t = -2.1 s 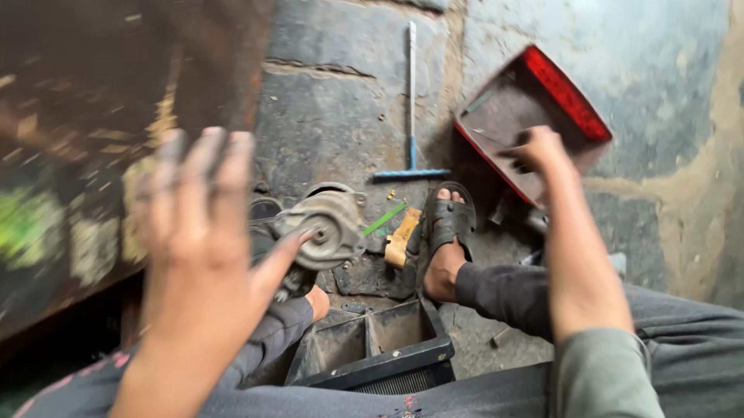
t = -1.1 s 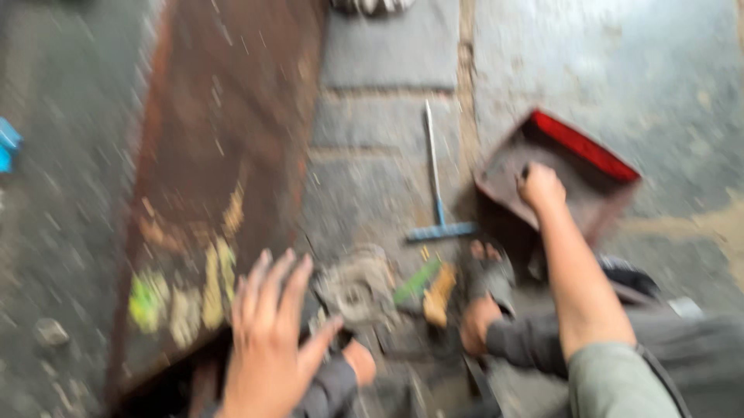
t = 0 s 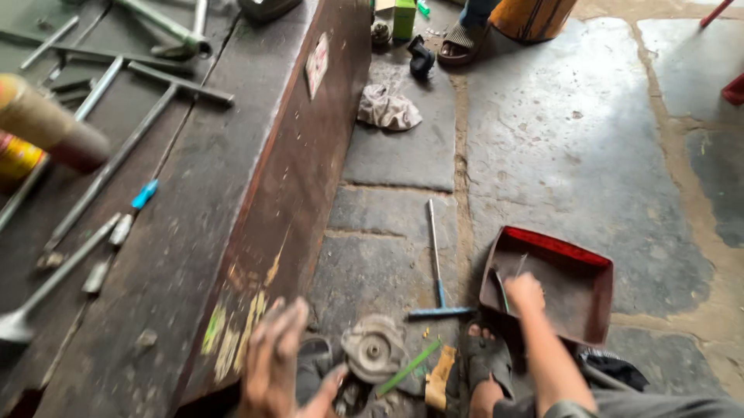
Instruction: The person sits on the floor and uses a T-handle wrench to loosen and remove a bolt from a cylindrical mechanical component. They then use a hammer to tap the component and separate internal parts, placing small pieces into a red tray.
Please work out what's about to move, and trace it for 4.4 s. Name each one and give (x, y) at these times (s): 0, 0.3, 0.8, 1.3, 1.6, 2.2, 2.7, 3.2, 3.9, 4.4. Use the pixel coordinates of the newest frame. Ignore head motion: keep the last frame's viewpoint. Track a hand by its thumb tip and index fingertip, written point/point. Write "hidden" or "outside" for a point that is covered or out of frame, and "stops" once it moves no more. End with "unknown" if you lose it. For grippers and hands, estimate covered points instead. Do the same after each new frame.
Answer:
long thin metal bolt: (521, 266) (485, 166) (407, 305) hidden hidden hidden hidden hidden hidden hidden
left hand: (337, 369)/(295, 308) (351, 340)/(321, 279) (402, 357)/(399, 311) (400, 338)/(404, 309) (400, 341)/(413, 318) (414, 363)/(403, 346) (407, 355)/(406, 339) (408, 354)/(400, 343) (399, 358)/(403, 343) (384, 378)/(396, 313)
right hand: (507, 264)/(519, 267) (484, 205)/(479, 205) (403, 347)/(403, 336) (397, 347)/(415, 337) (407, 341)/(398, 321) (406, 334)/(402, 335) (409, 338)/(406, 337) (410, 338)/(411, 335) (511, 354)/(509, 334) (557, 292)/(562, 282)

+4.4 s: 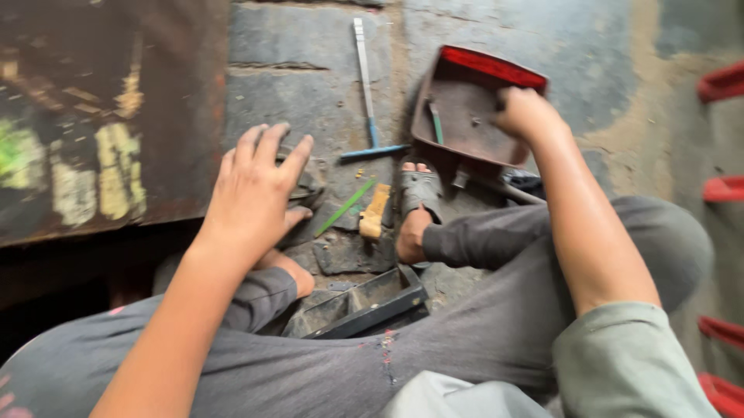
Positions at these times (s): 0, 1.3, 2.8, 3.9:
left hand: (306, 213)/(308, 144) (288, 229)/(278, 151) (331, 185)/(300, 121) (240, 193)/(206, 144)
right hand: (491, 121)/(497, 111) (473, 192)/(472, 181) (339, 106)/(335, 101) (321, 133)/(314, 115)

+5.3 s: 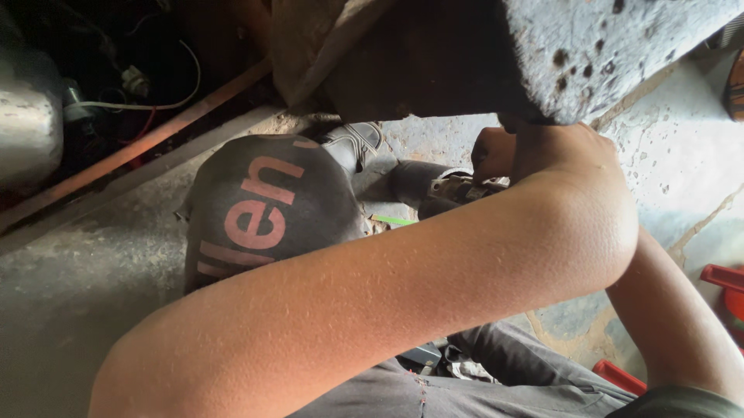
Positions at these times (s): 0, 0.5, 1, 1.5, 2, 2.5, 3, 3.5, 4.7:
left hand: (555, 209)/(570, 132) (558, 207)/(575, 133) (567, 202)/(588, 132) (558, 194)/(580, 128) (557, 201)/(578, 143) (676, 182)/(702, 149) (533, 174)/(565, 133) (556, 206)/(614, 170) (461, 171)/(469, 159)
right hand: (502, 182)/(501, 172) (484, 179)/(484, 168) (483, 174)/(480, 164) (478, 171)/(489, 163) (486, 148)/(484, 140) (493, 178)/(487, 164) (482, 177)/(486, 172) (499, 195)/(497, 188) (454, 217)/(475, 188)

